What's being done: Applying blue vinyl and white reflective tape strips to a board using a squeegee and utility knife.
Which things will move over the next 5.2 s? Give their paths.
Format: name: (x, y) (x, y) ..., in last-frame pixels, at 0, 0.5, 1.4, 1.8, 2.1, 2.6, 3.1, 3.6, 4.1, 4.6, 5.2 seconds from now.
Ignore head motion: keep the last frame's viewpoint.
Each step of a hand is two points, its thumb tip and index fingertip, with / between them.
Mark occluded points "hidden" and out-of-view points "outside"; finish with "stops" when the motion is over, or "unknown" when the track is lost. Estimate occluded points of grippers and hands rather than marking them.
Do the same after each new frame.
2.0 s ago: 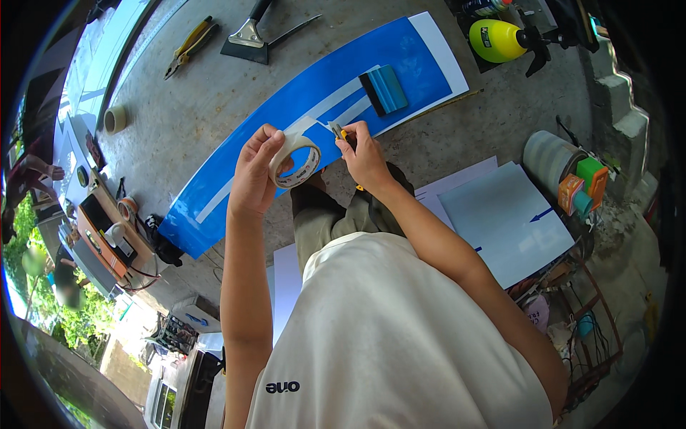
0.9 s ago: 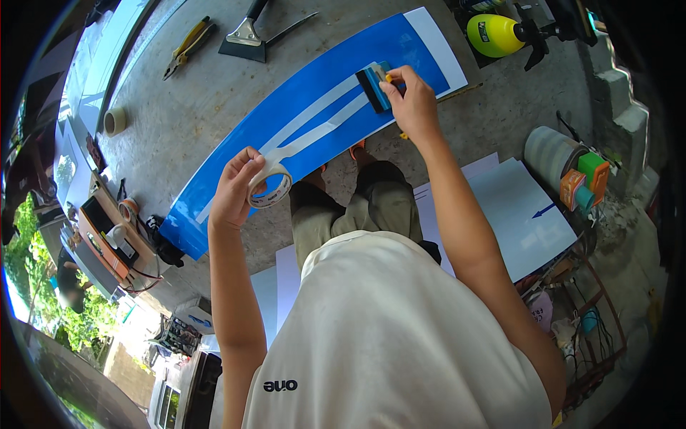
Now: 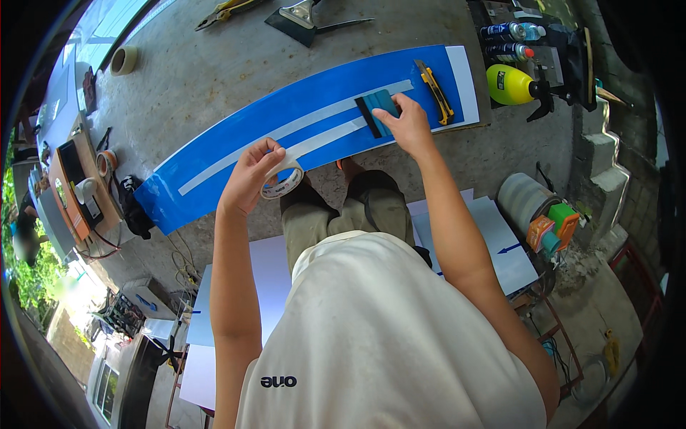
white tape roll: (281, 179) (275, 183) (211, 229) (231, 238) (228, 239) hidden hidden hidden hidden hidden hidden
blue squeegee with black felt edge: (377, 112) (365, 118) (363, 116) (385, 103) stops
left hand: (281, 147)/(281, 156) (274, 147)/(272, 155) (184, 202)/(188, 204) (216, 214)/(220, 211) (228, 216)/(228, 216) (255, 201)/(250, 198) (277, 158)/(269, 150) (273, 152)/(264, 145) (275, 150)/(267, 143) stops
right hand: (373, 113)/(387, 108) (362, 118)/(378, 114) (357, 118)/(375, 115) (343, 151)/(332, 169) (340, 136)/(301, 155) (332, 176)/(338, 166) (354, 126)/(363, 114) (348, 122)/(359, 111) (349, 121)/(361, 109) (348, 122)/(361, 111) (324, 163)/(328, 125)

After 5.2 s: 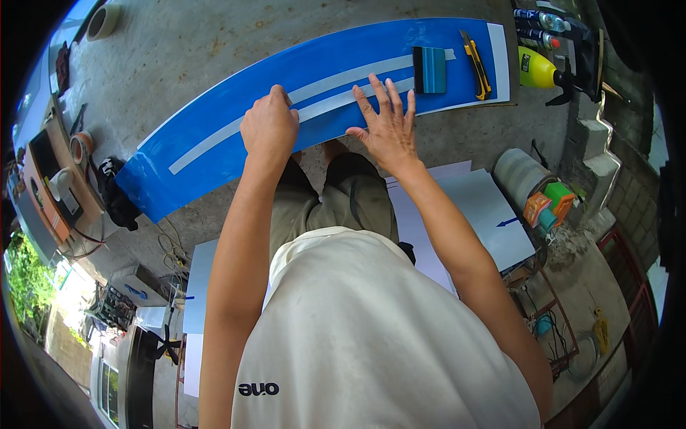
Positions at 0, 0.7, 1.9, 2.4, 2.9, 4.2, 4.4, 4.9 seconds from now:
white tape roll: hidden hidden (285, 130) hidden hidden hidden (204, 172) (196, 179)
blue squeegee with black felt edge: (430, 71) (381, 83) (328, 98) (334, 96) (337, 96) (245, 137) (230, 144) (233, 143)
left hand: (294, 112)/(283, 105) (293, 111)/(283, 104) (285, 118)/(273, 118) (247, 144)/(235, 131) (199, 170)/(182, 158) (210, 163)/(197, 155) (211, 166)/(198, 157) (191, 179)/(178, 166)
right hand: (348, 130)/(357, 87) (376, 89)/(391, 89) (329, 101)/(343, 96) (335, 96)/(349, 93) (339, 95)/(354, 94) (256, 137)/(272, 125) (242, 144)/(258, 135) (247, 142)/(263, 131)

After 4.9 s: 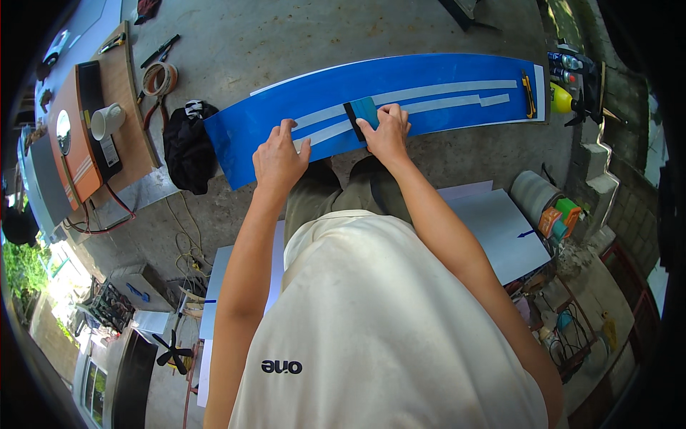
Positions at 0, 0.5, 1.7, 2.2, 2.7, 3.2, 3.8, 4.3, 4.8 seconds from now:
white tape roll: (312, 144) (302, 150) hidden hidden hidden hidden hidden (273, 150) (254, 145)
blue squeegee with black felt edge: (361, 117) (335, 125) (308, 134) (355, 103) (383, 89) stops
yellow and black utility knife: (528, 94) (528, 94) (528, 94) (528, 94) (521, 88) (374, 129) (310, 154) (308, 155) (355, 108)
left hand: (307, 142)/(293, 127) (310, 147)/(302, 133) (291, 146)/(285, 134) (288, 144)/(280, 133) (272, 149)/(264, 136) (278, 146)/(269, 135) (278, 146)/(271, 133) (280, 146)/(272, 133) (261, 133)/(249, 118)
right hand: (360, 123)/(374, 117) (336, 131)/(350, 126) (310, 142)/(321, 137) (346, 109)/(365, 105) (518, 94)/(530, 88) (370, 144)/(376, 120) (312, 168)/(310, 148) (309, 168)/(306, 148) (351, 125)/(357, 96)

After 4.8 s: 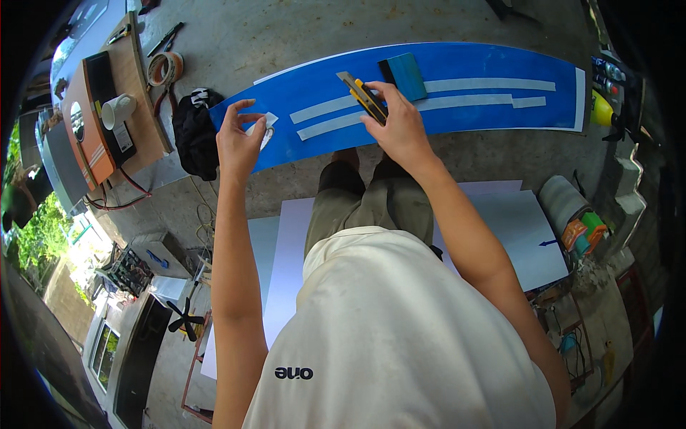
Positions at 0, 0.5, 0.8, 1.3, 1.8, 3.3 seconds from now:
white tape roll: (260, 134) (209, 55) (188, 74) stops
blue squeegee with black felt edge: (404, 77) (404, 77) (405, 80) (311, 124) (349, 113) (506, 12)
yellow and black utility knife: (366, 100) outside outside stops
left hand: (268, 122)/(256, 106) (220, 63)/(203, 39) (276, 137)/(269, 109) (284, 141)/(269, 108) (307, 156)/(308, 123) (288, 155)/(275, 177)
right hand: (363, 117)/(371, 85) (391, 11)/outside (403, 89)/(434, 73) (321, 138)/(326, 133) (353, 121)/(367, 117) (510, 99)/(510, 106)

